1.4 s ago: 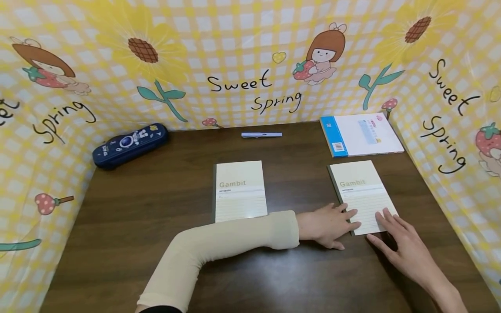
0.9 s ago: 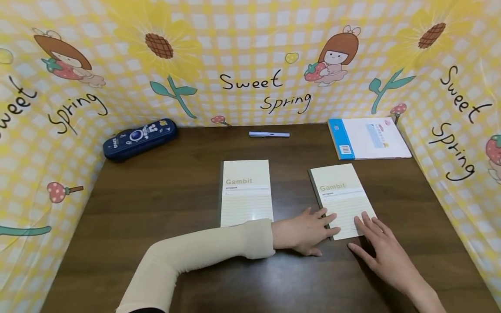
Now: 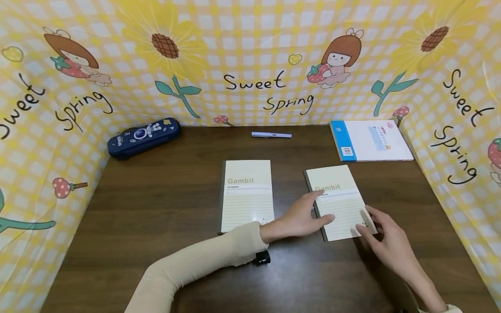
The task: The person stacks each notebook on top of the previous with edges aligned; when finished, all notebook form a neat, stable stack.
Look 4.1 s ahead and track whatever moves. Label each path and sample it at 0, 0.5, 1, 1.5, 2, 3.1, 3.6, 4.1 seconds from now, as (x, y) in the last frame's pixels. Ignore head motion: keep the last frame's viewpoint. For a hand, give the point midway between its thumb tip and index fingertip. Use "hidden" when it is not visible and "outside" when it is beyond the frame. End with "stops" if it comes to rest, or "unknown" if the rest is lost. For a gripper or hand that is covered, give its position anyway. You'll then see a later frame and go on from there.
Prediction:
cream Gambit notebook: (340, 202) (339, 202) (341, 204) (340, 207) (321, 199) (251, 194) (246, 195) (245, 195)
left hand: (319, 202) (313, 197) (308, 195) (308, 198) (289, 194) (219, 195) (213, 196) (214, 195)
right hand: (350, 215) (356, 208) (354, 210) (350, 215) (333, 207) (266, 201) (260, 200) (261, 202)

